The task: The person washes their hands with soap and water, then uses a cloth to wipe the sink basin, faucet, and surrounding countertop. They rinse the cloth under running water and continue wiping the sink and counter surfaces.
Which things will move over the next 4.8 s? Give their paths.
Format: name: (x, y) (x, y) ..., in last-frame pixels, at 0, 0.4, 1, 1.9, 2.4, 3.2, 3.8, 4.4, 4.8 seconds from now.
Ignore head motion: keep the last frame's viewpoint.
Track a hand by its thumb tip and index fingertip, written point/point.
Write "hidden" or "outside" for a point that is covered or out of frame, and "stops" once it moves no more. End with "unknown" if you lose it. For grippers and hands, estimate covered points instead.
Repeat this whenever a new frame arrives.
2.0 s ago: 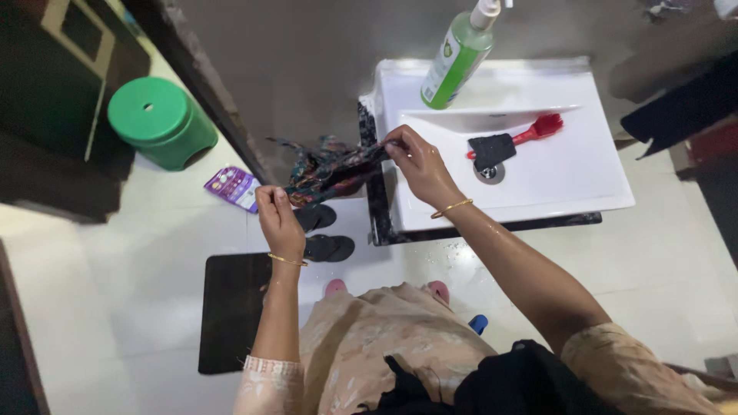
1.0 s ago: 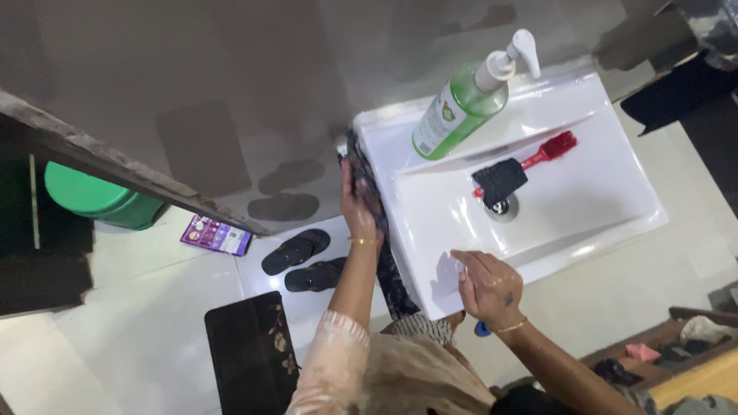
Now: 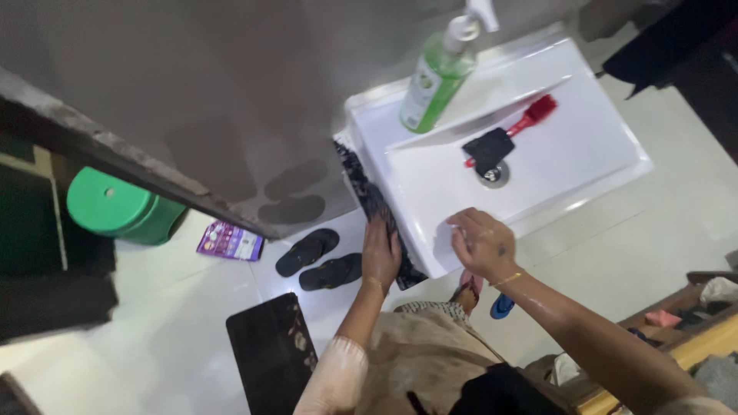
dark multicolored patterned cloth: (378, 213) (384, 227) (560, 133) (562, 112) (594, 107) (547, 129) (539, 123) (566, 136) (545, 148)
left hand: (393, 234)/(383, 213) (394, 224)/(385, 217) (556, 121)/(551, 106) (561, 105)/(541, 102) (591, 116)/(568, 63) (516, 105)/(537, 113) (539, 115)/(541, 118) (578, 133)/(572, 123) (529, 138)/(510, 99)
right hand: (455, 229)/(449, 223) (529, 128)/(512, 130) outside (591, 98)/(571, 85) (581, 97)/(572, 88) (565, 126)/(551, 107) (573, 130)/(562, 122) (599, 112)/(596, 103) (539, 136)/(539, 129)

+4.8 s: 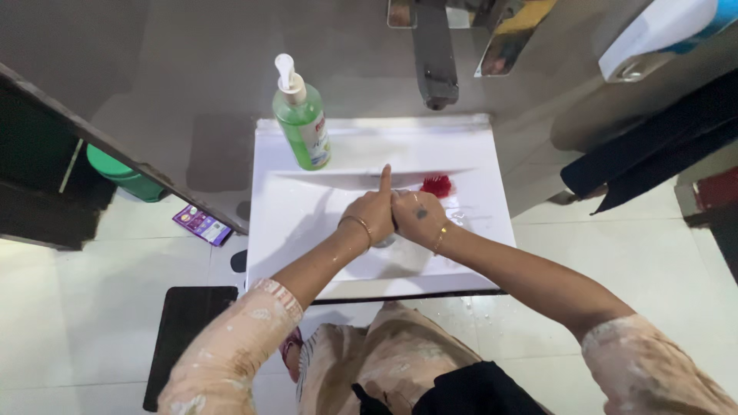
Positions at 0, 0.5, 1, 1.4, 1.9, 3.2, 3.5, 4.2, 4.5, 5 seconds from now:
dark multicolored patterned cloth: (366, 229) (336, 234) (306, 238) (191, 255) (154, 223) (220, 173) (159, 166) (215, 190) (204, 291) (256, 179)
left hand: (388, 215)/(381, 173) (390, 233)/(415, 214) (310, 246)/(314, 204) (180, 260)/(181, 244) (93, 221)/(81, 220) outside outside outside/(2, 193) (41, 256)/(55, 237) (91, 286)/(99, 264)
right hand: (394, 217)/(397, 210) (379, 257)/(383, 250) (314, 243)/(313, 233) (199, 264)/(224, 254) (242, 224)/(257, 230) (209, 193)/(226, 184) (195, 214)/(217, 209) (206, 213)/(214, 186) (201, 305)/(216, 280) (258, 188)/(261, 170)

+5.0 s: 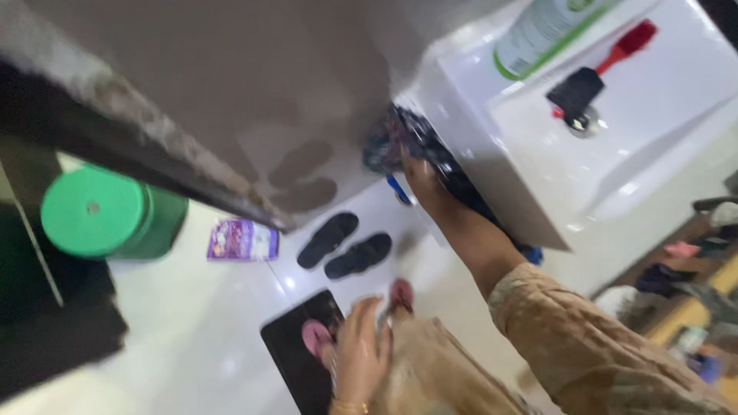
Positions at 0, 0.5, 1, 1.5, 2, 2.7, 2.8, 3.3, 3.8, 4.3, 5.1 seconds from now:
dark multicolored patterned cloth: (386, 144) (406, 187) (388, 162) (363, 112) (320, 122) (335, 154) (313, 170) (376, 114) (441, 212) (394, 140) (438, 207)
left hand: (385, 321)/(377, 294) (305, 312)/(301, 288) (287, 314)/(282, 290) (276, 314)/(268, 294) (295, 312)/(289, 293) (281, 340)/(272, 320) (281, 348)/(272, 328) (286, 346)/(279, 325) (296, 335)/(290, 313) (405, 278)/(413, 249) (381, 313)/(373, 271)
right hand: (394, 153)/(389, 131) (411, 206)/(403, 195) (383, 176)/(400, 149) (341, 120)/(376, 92) (300, 154)/(311, 121) (370, 141)/(374, 138) (342, 154)/(337, 151) (355, 118)/(381, 99) (434, 225)/(437, 209) (400, 161)/(398, 138) (421, 219)/(448, 190)

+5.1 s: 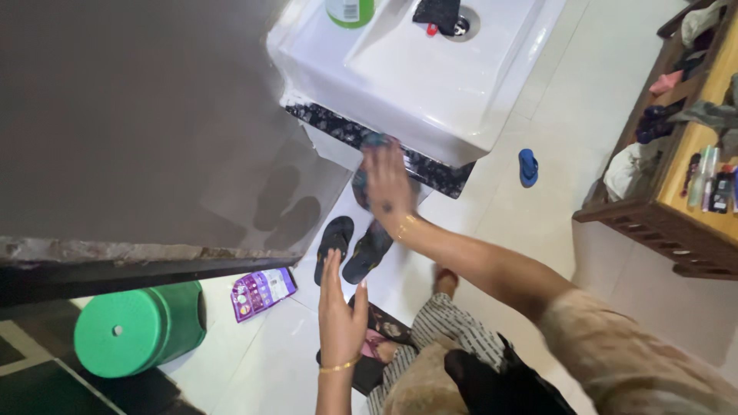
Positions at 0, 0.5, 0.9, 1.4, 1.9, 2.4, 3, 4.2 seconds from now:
dark multicolored patterned cloth: (376, 167) (365, 139) (480, 170) (524, 9) (452, 131) (454, 117) (434, 184) (493, 79)
left hand: (362, 282)/(336, 251) (395, 233)/(364, 212) (474, 89)/(460, 63) (482, 65)/(472, 43) (479, 77)/(471, 40) (490, 60)/(480, 15) (501, 60)/(498, 6) outside
right hand: (369, 186)/(375, 148) (381, 165)/(366, 135) (447, 173)/(440, 167) outside (426, 139)/(432, 126) (431, 124)/(438, 112) (430, 173)/(411, 171) (471, 66)/(460, 68)

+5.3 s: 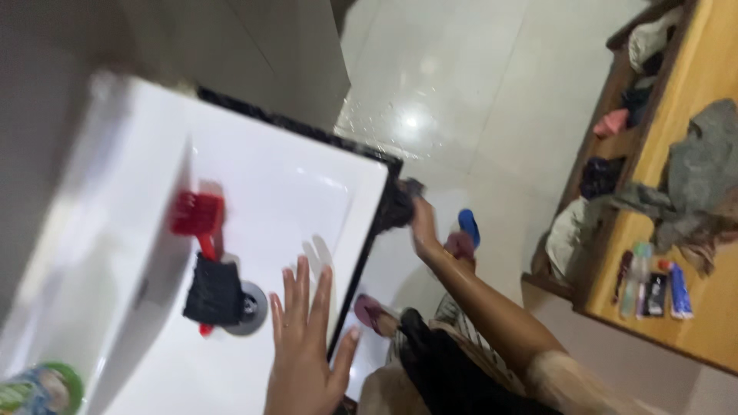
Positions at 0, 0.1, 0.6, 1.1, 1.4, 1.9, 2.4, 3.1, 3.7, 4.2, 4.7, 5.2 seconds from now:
dark multicolored patterned cloth: (398, 204) (428, 182) (357, 169) (242, 99) (305, 150) (340, 164) (336, 74) outside (300, 78) (299, 109) (248, 105) (183, 67)
left hand: (353, 326)/(322, 268) (353, 321)/(313, 261) (262, 124)/(192, 116) (302, 124)/(211, 93) (304, 119)/(233, 91) (292, 122)/(238, 93) (283, 118)/(209, 84) (303, 173)/(244, 138) (308, 158)/(245, 130) (306, 154)/(238, 125) (293, 156)/(232, 127) (292, 154)/(238, 128)
right hand: (416, 197)/(400, 200) (436, 207)/(428, 200) (381, 189)/(379, 191) (279, 119)/(264, 128) (310, 161)/(294, 169) (335, 174)/(326, 178) (351, 96)/(334, 96) outside (262, 5)/(246, 26) (280, 84)/(268, 93) (244, 88)/(228, 103) (170, 78)/(176, 90)

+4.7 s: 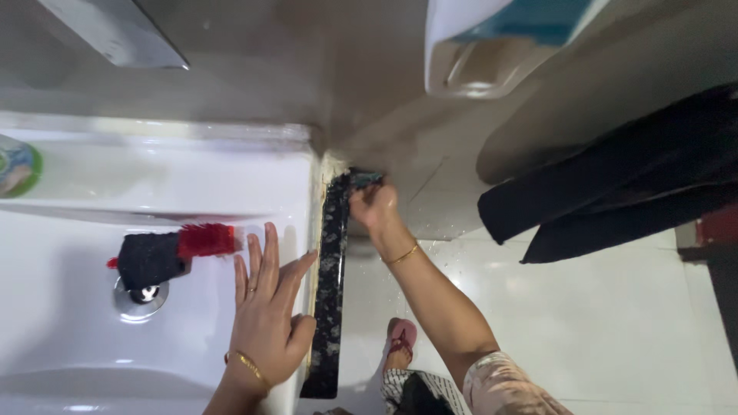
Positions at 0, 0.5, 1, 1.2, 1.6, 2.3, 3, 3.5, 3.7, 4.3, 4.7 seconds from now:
dark multicolored patterned cloth: (364, 181) (364, 153) (320, 106) (248, 91) outside outside (249, 123) (171, 233) (151, 281) (226, 300) (205, 307)
green soap pump bottle: (14, 167) (14, 167) (14, 167) (14, 167) (14, 167) outside outside outside stops
chrome faucet lever handle: (121, 32) (121, 32) (121, 32) (121, 32) (121, 32) (121, 32) outside outside stops
black scrub pad: (149, 259) (149, 259) (149, 259) (149, 259) (149, 259) (149, 259) (149, 259) (117, 247) (145, 278) hidden hidden
red scrub brush: (196, 242) (196, 242) (196, 242) (196, 242) (196, 242) (196, 242) (196, 242) (196, 242) (183, 213) (133, 247) (75, 235)
left hand: (303, 316)/(310, 251) (306, 310)/(314, 252) (306, 307)/(307, 253) (289, 299)/(276, 247) outside outside outside (203, 254)/(195, 223) (184, 249)/(195, 237) (146, 256)/(173, 234) (99, 241)/(106, 241)
right hand: (379, 172)/(360, 165) (350, 148)/(342, 149) (302, 106)/(306, 94) (229, 110)/(237, 87) outside outside (252, 103)/(251, 69) (175, 220)/(167, 198) (148, 266)/(140, 254) (220, 287)/(223, 268) (195, 303)/(195, 296)

